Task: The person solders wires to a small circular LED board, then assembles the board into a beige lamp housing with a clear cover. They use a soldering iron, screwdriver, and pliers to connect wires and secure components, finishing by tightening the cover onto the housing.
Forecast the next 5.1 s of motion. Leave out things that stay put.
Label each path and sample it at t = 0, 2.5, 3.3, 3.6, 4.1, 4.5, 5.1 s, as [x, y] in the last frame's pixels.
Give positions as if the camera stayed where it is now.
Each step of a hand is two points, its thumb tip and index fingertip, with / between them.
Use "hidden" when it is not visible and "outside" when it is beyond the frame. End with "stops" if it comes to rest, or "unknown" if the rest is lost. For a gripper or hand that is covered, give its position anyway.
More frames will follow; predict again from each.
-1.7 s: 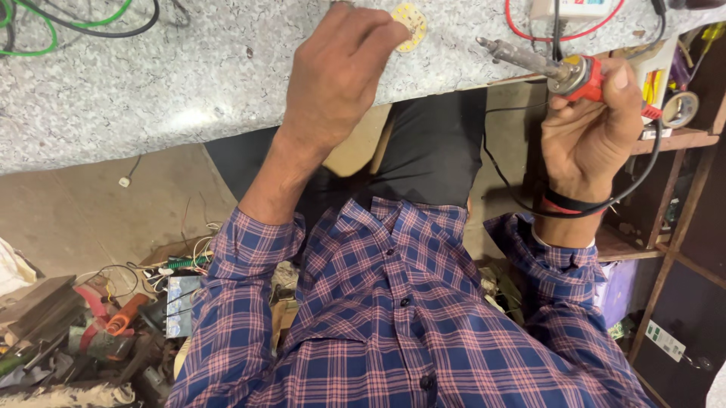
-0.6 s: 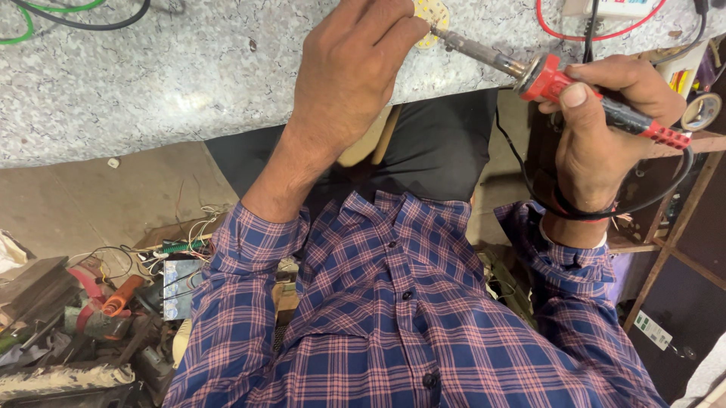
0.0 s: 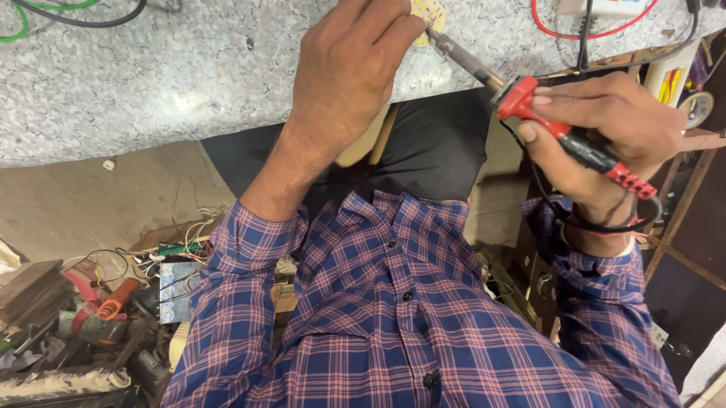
small round LED board with wires: [428, 19] [426, 44] [417, 58] [421, 52] [422, 58] [428, 53] [488, 97]
left hand: [395, 42]/[412, 27] [369, 23]/[353, 30] [406, 109]/[401, 106] [404, 95]/[399, 93] [411, 81]/[406, 76] [424, 50]/[417, 40] [466, 103]/[466, 87]
right hand: [527, 123]/[545, 104] outside [428, 94]/[427, 88] [445, 69]/[453, 70] [479, 30]/[477, 3] [425, 66]/outside [477, 116]/[505, 76]

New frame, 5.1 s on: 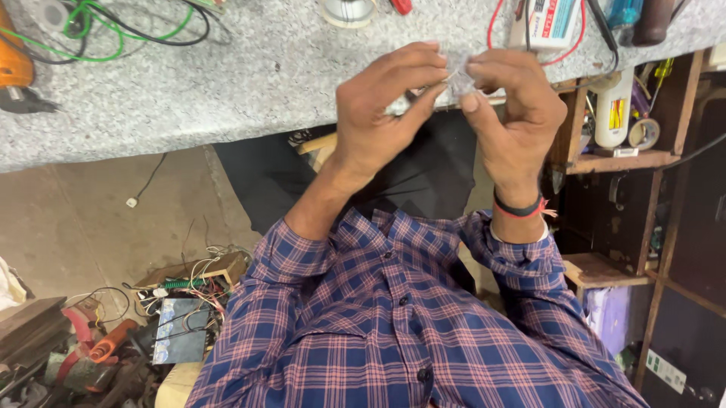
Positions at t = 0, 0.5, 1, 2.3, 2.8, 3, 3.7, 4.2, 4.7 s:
small round LED board with wires: [458, 82] [463, 95] [461, 96] [520, 106] [514, 104] [515, 130] [523, 109] [573, 149] [600, 157]
left hand: [441, 89]/[439, 71] [454, 102]/[452, 58] [455, 97]/[387, 39] [498, 125]/[501, 105] [504, 119]/[510, 93] [508, 104]/[512, 93] [511, 101]/[515, 89] [551, 128]/[553, 116] [593, 156]/[597, 137]
right hand: [451, 99]/[470, 65] [461, 97]/[470, 86] [459, 101]/[467, 91] [512, 112]/[531, 110] [510, 110]/[528, 101] [513, 113]/[530, 99] [520, 119]/[531, 105] [548, 142]/[572, 122] [582, 165]/[616, 147]

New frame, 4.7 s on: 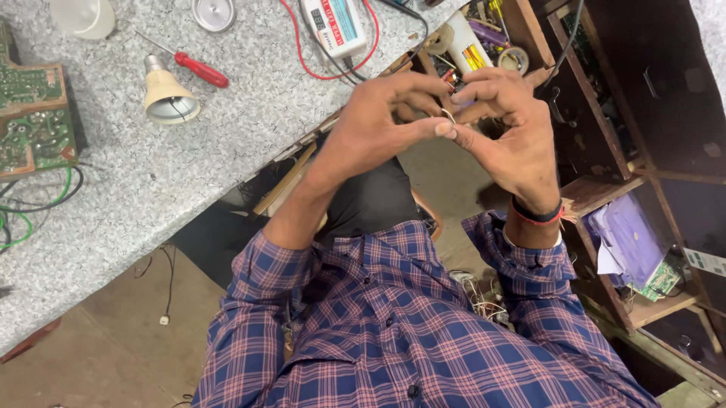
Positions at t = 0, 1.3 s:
small round LED board with wires: [449, 116] [535, 144]
left hand: [439, 119]/[438, 100] [523, 116]/[525, 111]
right hand: [442, 129]/[457, 101] [525, 139]/[530, 123]

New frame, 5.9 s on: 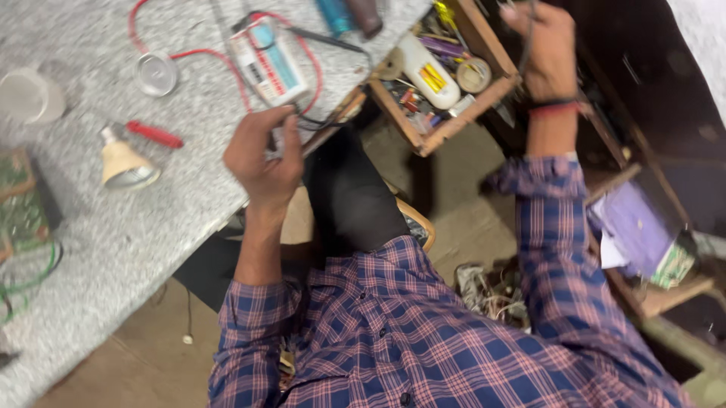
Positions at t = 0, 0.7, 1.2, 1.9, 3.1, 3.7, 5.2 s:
beige lamp housing: [125, 162] [125, 162] [125, 162] [147, 170] [173, 193] [164, 197] [187, 200]
left hand: [293, 117]/[289, 110] [274, 103]/[268, 93] [150, 227]/[119, 223] [170, 194]/[67, 176] [212, 205]/[149, 171] [202, 203]/[135, 175] [183, 222]/[159, 224]
right hand: [495, 2]/outside [404, 86]/[410, 81] [204, 130]/[182, 125] [167, 136]/[156, 124] [192, 188]/[179, 186] [180, 225]/[148, 198] [188, 201]/[164, 171]

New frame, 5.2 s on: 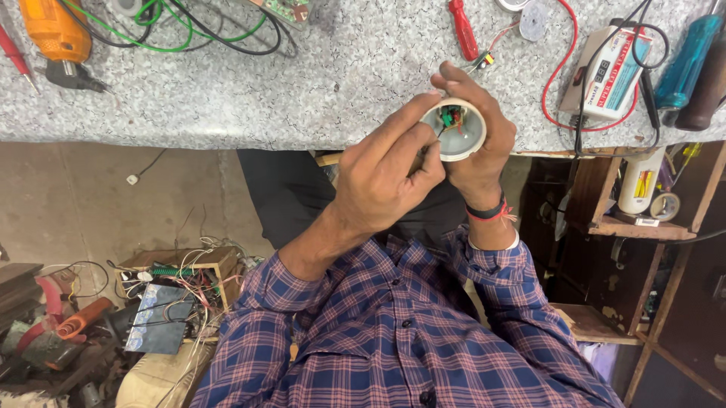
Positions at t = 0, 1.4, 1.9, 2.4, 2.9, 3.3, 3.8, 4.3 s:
beige lamp housing: [455, 128] [506, 121] [497, 132] [482, 133] [487, 135] [480, 132] [472, 134] [494, 133]
left hand: [437, 143]/[429, 130] [506, 152]/[513, 120] [476, 153]/[482, 130] [470, 142]/[470, 122] [485, 143]/[481, 122] [473, 148]/[466, 106] [480, 152]/[481, 131] [494, 156]/[483, 125]
right hand: [424, 121]/[450, 83] [549, 116]/[493, 90] [523, 122]/[489, 107] [506, 132]/[492, 103] [512, 130]/[490, 101] [508, 136]/[506, 102] [492, 140]/[502, 115] [531, 134]/[527, 128]

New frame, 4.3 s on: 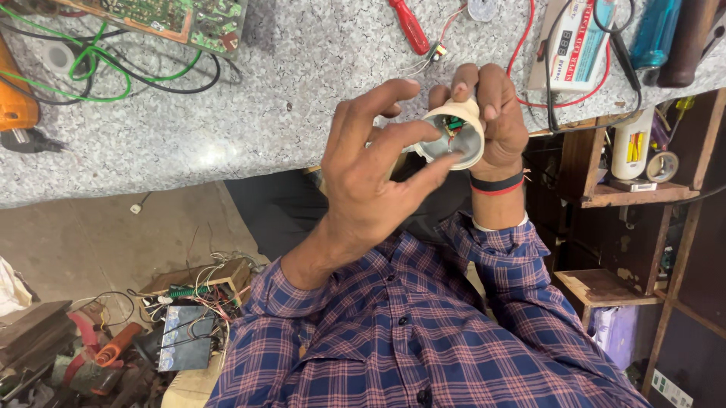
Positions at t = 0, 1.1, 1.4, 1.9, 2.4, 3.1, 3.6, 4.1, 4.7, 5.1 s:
beige lamp housing: [451, 134] [332, 90] [337, 88] [341, 97] [379, 104] [393, 108] [393, 93] [392, 123] [390, 114] [382, 111]
left hand: [455, 157]/[435, 131] [318, 76]/[317, 74] [322, 75]/[320, 70] [339, 85]/[334, 79] [374, 124]/[365, 87] [393, 138]/[363, 76] [395, 137]/[346, 50] [364, 126]/[374, 109] [403, 156]/[397, 70] [398, 138]/[392, 68]
right hand: [495, 125]/[492, 116] [450, 83]/[452, 73] [492, 41]/outside [499, 56]/outside [384, 120]/[384, 71] [389, 124]/[398, 71] [404, 129]/[415, 76] [414, 98]/[421, 50] [416, 116]/[475, 35] [402, 119]/[417, 97]

